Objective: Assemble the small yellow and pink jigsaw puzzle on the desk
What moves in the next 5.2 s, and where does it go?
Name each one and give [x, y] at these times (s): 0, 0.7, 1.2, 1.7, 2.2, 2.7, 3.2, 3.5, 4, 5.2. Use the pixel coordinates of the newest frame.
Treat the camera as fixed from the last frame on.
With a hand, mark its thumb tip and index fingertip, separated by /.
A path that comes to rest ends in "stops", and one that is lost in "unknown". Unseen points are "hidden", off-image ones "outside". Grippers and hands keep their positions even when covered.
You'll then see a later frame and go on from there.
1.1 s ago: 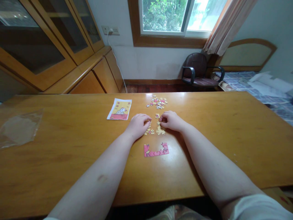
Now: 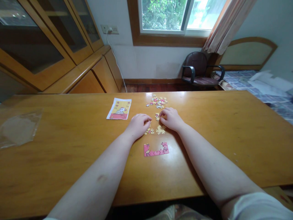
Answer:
yellow puzzle piece: [152, 131] [152, 131] [152, 131] [152, 128] [155, 125] [157, 122] stops
right hand: [162, 118]/[160, 117] [161, 118]/[158, 120] [153, 132]/[154, 126] [153, 128]/[154, 126] [158, 125]/[157, 124] [160, 122]/[159, 121] [161, 121]/[160, 122] [160, 121]/[159, 123] [161, 117]/[159, 120] [161, 118]/[157, 118]

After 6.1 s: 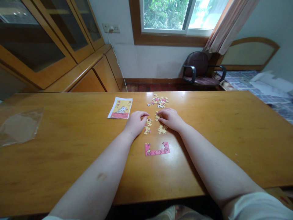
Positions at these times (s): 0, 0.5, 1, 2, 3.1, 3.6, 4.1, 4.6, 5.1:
left hand: [145, 117]/[148, 117] [140, 120]/[146, 116] [149, 121]/[148, 120] [146, 119]/[148, 118] [152, 124]/[153, 124] [142, 118]/[145, 118] [143, 120]/[141, 123] [145, 127]/[146, 126] [149, 131]/[147, 131]

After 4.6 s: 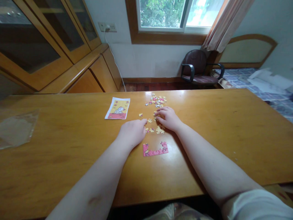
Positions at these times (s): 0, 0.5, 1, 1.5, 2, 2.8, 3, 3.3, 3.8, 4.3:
left hand: [143, 127]/[145, 126] [147, 131]/[145, 131] [145, 133]/[146, 132] [145, 134]/[146, 134] [141, 117]/[141, 117] [140, 116]/[140, 116] [142, 117]/[141, 114] [142, 117]/[141, 113] [141, 116]/[141, 113] [137, 117]/[142, 118]

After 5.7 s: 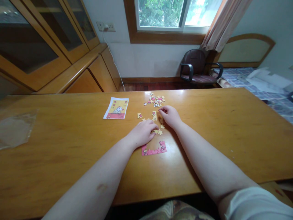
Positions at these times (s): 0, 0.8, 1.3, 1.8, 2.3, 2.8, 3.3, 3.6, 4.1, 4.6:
yellow edge puzzle piece: [157, 131] [163, 137] [162, 138] [162, 139] stops
left hand: [155, 132]/[158, 131] [163, 137]/[166, 139] [162, 138]/[166, 138] [159, 137]/[162, 138] [160, 137]/[162, 139] [161, 139]/[162, 140] [162, 139]/[163, 139] [162, 138]/[163, 139] [160, 139]/[164, 142] [164, 149]/[164, 142]

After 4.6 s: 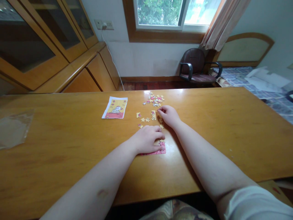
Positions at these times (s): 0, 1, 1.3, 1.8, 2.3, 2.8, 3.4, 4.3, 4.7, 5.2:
yellow puzzle piece with pink spot: [141, 126] hidden hidden hidden hidden [144, 141] stops
left hand: [163, 149]/[163, 141] [157, 132]/[159, 132] [157, 137]/[157, 135] [152, 141]/[153, 140] [144, 124]/[145, 124] [143, 141]/[143, 140] [143, 141]/[143, 140] [145, 139]/[140, 135] [140, 125]/[133, 125] [141, 134]/[140, 133]

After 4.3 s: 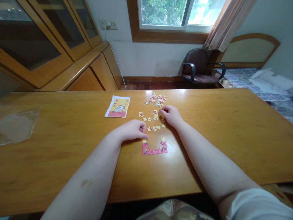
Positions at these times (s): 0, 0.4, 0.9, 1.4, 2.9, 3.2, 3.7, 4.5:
left hand: [147, 138]/[142, 134] [142, 124]/[135, 124] [143, 133]/[141, 132] [150, 130]/[150, 128] [141, 124]/[139, 125] [143, 121]/[142, 123] [144, 125]/[144, 124] [147, 126]/[147, 125]

